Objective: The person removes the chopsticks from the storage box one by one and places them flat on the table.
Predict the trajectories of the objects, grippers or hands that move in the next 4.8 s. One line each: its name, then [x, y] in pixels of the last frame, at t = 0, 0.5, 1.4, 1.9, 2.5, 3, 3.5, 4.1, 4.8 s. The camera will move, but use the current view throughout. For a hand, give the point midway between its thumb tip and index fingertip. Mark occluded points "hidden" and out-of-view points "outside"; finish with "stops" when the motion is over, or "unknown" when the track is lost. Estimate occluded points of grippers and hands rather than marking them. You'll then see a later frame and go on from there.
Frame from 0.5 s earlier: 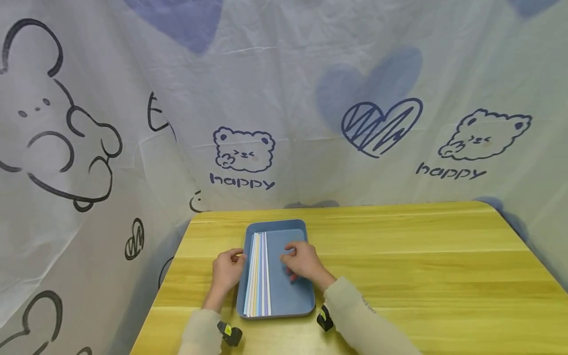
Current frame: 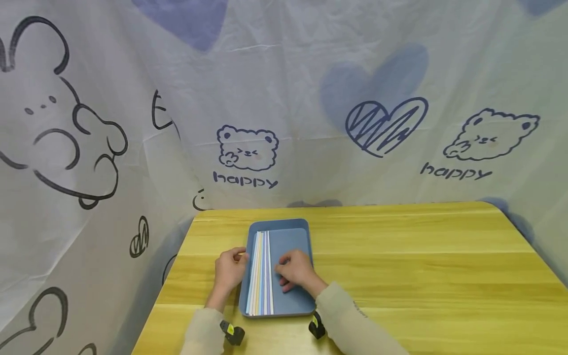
white chopstick: [271, 272] [271, 272] [273, 272] [274, 272] [276, 271] [276, 271] [287, 253] [307, 244] [327, 247]
right hand: [276, 262] [271, 267] [271, 272] [273, 273] [275, 274] [276, 271] [285, 254] [304, 246] [323, 248]

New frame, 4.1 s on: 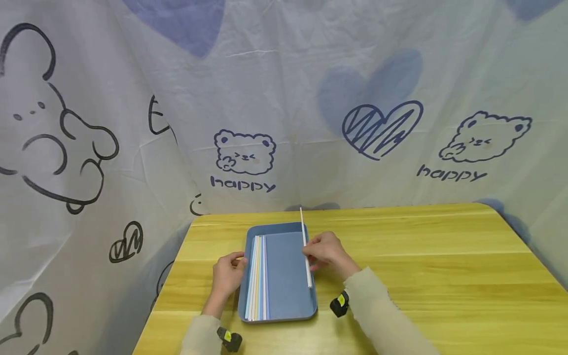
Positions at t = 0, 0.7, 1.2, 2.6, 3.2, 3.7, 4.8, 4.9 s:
white chopstick: [305, 247] [325, 249] [329, 258] [329, 263] stops
right hand: [303, 249] [321, 250] [325, 257] [326, 263] [327, 265] [316, 250] [278, 268] [277, 270]

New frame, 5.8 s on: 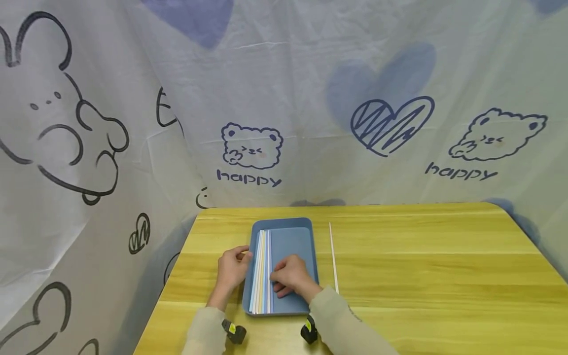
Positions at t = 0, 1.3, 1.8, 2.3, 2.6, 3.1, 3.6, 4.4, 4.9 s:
lavender-blue chopstick: [272, 271] [276, 271] [279, 270] [286, 259] [298, 250] [320, 245] [340, 250] [351, 257] [350, 259]
right hand: [272, 272] [276, 273] [278, 274] [286, 261] [297, 253] [318, 249] [336, 251] [346, 258] [346, 260]

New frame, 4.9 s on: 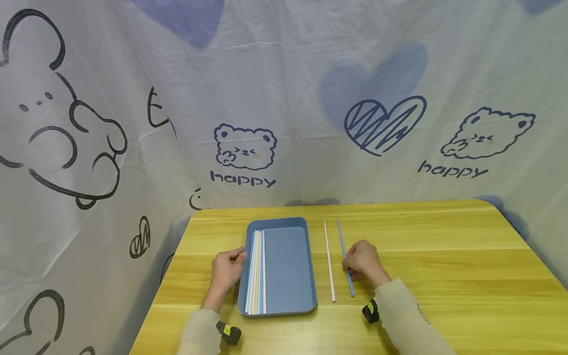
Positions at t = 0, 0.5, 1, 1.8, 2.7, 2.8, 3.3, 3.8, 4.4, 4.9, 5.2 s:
white chopstick: [264, 271] [264, 271] [264, 271] [264, 271] [264, 271] [264, 271] [264, 271] [265, 272] [268, 271] [272, 270] [276, 262]
right hand: [341, 260] [337, 252] [315, 244] [281, 259] [267, 271] [266, 272] [264, 275] [264, 275] [268, 274] [270, 273] [276, 265]

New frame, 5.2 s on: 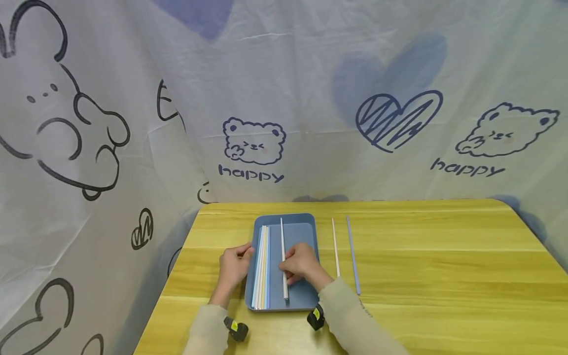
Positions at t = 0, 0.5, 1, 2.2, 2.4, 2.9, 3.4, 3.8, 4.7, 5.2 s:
white chopstick: [283, 258] [302, 247] [323, 244] [365, 250] stops
right hand: [283, 261] [300, 249] [322, 246] [360, 251] [361, 252] [362, 256] [362, 256] [357, 246] [319, 241] [299, 249]

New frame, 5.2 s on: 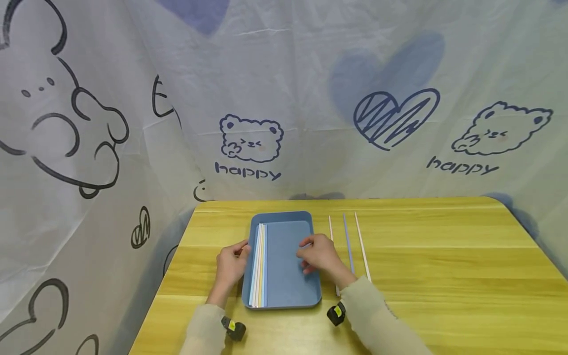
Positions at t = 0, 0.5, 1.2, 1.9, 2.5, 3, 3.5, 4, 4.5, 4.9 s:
light blue chopstick: [266, 265] [266, 265] [266, 265] [267, 264] [271, 264] [275, 263] [284, 253] [305, 243] [328, 238] [346, 243]
right hand: [297, 247] [278, 263] [267, 272] [266, 273] [270, 272] [274, 272] [283, 263] [302, 250] [326, 247] [341, 248]

